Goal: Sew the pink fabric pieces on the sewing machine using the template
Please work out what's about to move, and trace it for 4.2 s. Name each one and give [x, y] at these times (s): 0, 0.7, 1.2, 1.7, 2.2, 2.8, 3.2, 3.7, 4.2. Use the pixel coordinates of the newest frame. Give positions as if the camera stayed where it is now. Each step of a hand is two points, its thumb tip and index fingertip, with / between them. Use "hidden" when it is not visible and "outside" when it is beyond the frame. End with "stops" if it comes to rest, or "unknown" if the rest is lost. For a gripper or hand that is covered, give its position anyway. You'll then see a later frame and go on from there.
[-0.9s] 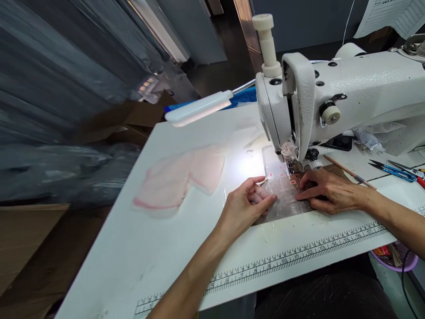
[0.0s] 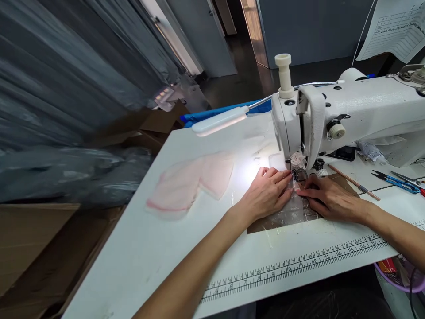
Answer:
sheer pink fabric piece: [291, 197] [291, 195] [290, 188] [290, 185] [287, 179] [285, 176] [283, 173] [280, 166] [276, 162]
left hand: [292, 188]/[293, 177] [293, 193]/[295, 179] [295, 196]/[294, 196] [296, 198]/[295, 189] [290, 197]/[294, 201] [291, 203]/[293, 200] [290, 204]/[295, 192] [291, 199]/[294, 185] [292, 195]/[289, 185]
right hand: [307, 198]/[294, 195] [308, 197]/[296, 196] [310, 197]/[295, 194] [309, 197]/[295, 192] [308, 193]/[294, 187] [307, 194]/[293, 187] [306, 194]/[294, 188] [306, 191]/[296, 186] [309, 174]/[306, 177]

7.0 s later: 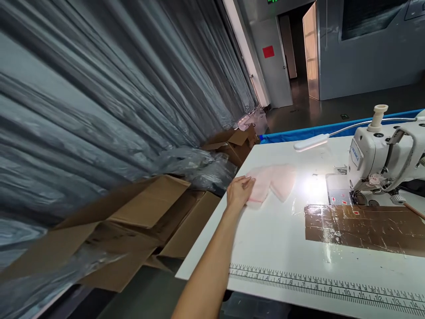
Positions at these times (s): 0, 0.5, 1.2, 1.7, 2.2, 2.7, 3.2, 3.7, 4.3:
sheer pink fabric piece: [258, 188] [270, 182] [347, 227] [343, 238] [343, 236] [356, 234] [374, 241] [368, 221] [346, 214]
left hand: [252, 180]/[250, 179] [275, 185]/[279, 185] [320, 226]/[324, 215] [312, 168]/[316, 163] [314, 166]/[315, 161] outside/[413, 247] [352, 225]/[351, 215] [348, 229]/[351, 222] [334, 210]/[336, 203]

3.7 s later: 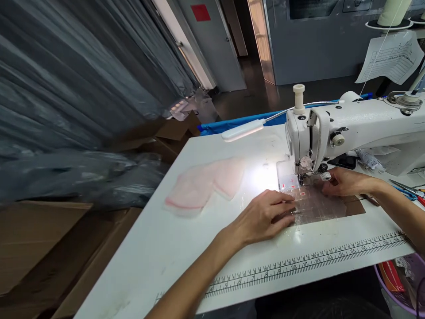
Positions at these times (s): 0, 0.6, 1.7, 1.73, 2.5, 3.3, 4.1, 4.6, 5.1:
sheer pink fabric piece: [309, 202] [289, 201] [294, 197] [294, 197] [293, 200] [297, 202] [296, 201] [296, 198] [295, 194]
left hand: [292, 214]/[296, 206] [275, 200]/[282, 192] [288, 201]/[276, 187] [288, 201]/[276, 187] [289, 199]/[275, 186] [300, 196]/[300, 193] [298, 193]/[301, 181] stops

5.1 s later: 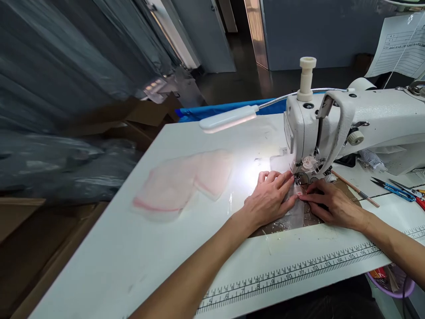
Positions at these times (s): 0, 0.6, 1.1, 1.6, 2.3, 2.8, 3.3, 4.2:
sheer pink fabric piece: [292, 195] [291, 186] [290, 183] [285, 177] [282, 173] [281, 168] [277, 162] hidden
left hand: [298, 194]/[296, 180] [296, 204]/[297, 197] [297, 195]/[296, 187] [293, 207]/[292, 211] [292, 208]/[295, 200] [294, 203]/[296, 190] [295, 200]/[292, 186] unknown
right hand: [310, 202]/[298, 199] [309, 202]/[296, 196] [309, 202]/[296, 196] [308, 200]/[295, 192] [308, 201]/[296, 195] [308, 194]/[297, 188] [315, 175]/[315, 185] [315, 184]/[310, 187]

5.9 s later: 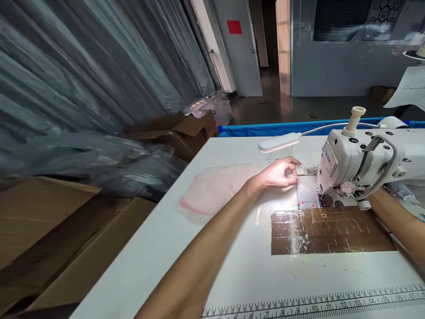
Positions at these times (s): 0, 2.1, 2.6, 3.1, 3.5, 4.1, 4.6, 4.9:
sheer pink fabric piece: [303, 172] [294, 162] hidden hidden hidden hidden hidden hidden
sheer pink fabric piece: hidden hidden [211, 194] [211, 196] [232, 192] [330, 239] [335, 229] [325, 228]
left hand: [294, 178]/[293, 181] [282, 162]/[280, 165] [217, 171]/[216, 170] [207, 182]/[209, 182] [239, 194]/[243, 193] [308, 238]/[308, 221] [319, 240]/[321, 231] [331, 247]/[317, 219]

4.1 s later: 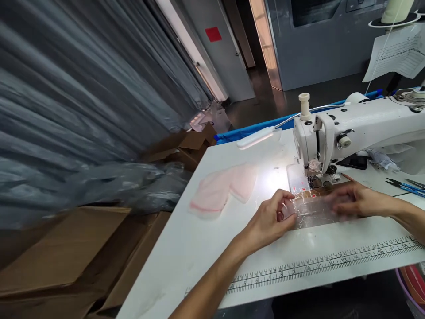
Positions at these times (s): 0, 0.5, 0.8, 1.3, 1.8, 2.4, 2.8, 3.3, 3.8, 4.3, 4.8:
sheer pink fabric piece: [313, 213] [320, 204] [307, 204] [302, 201] [304, 200] [305, 201] [303, 200] [299, 202] [298, 201] [308, 205] [309, 204]
left hand: [293, 214]/[293, 201] [305, 215]/[308, 208] [307, 217]/[302, 199] [299, 208]/[291, 194] [299, 210]/[291, 194] [298, 209]/[290, 195] [296, 205]/[290, 194] [298, 182]/[297, 186] [295, 169]/[297, 172] [304, 200]/[310, 200] [309, 205]/[311, 197]
right hand: [329, 210]/[324, 207] [331, 194]/[334, 193] [305, 204]/[307, 201] [322, 205]/[311, 201] [321, 205]/[310, 198] [324, 207]/[311, 204] [328, 215]/[313, 216] [328, 216]/[313, 215] [328, 214]/[313, 214] stops

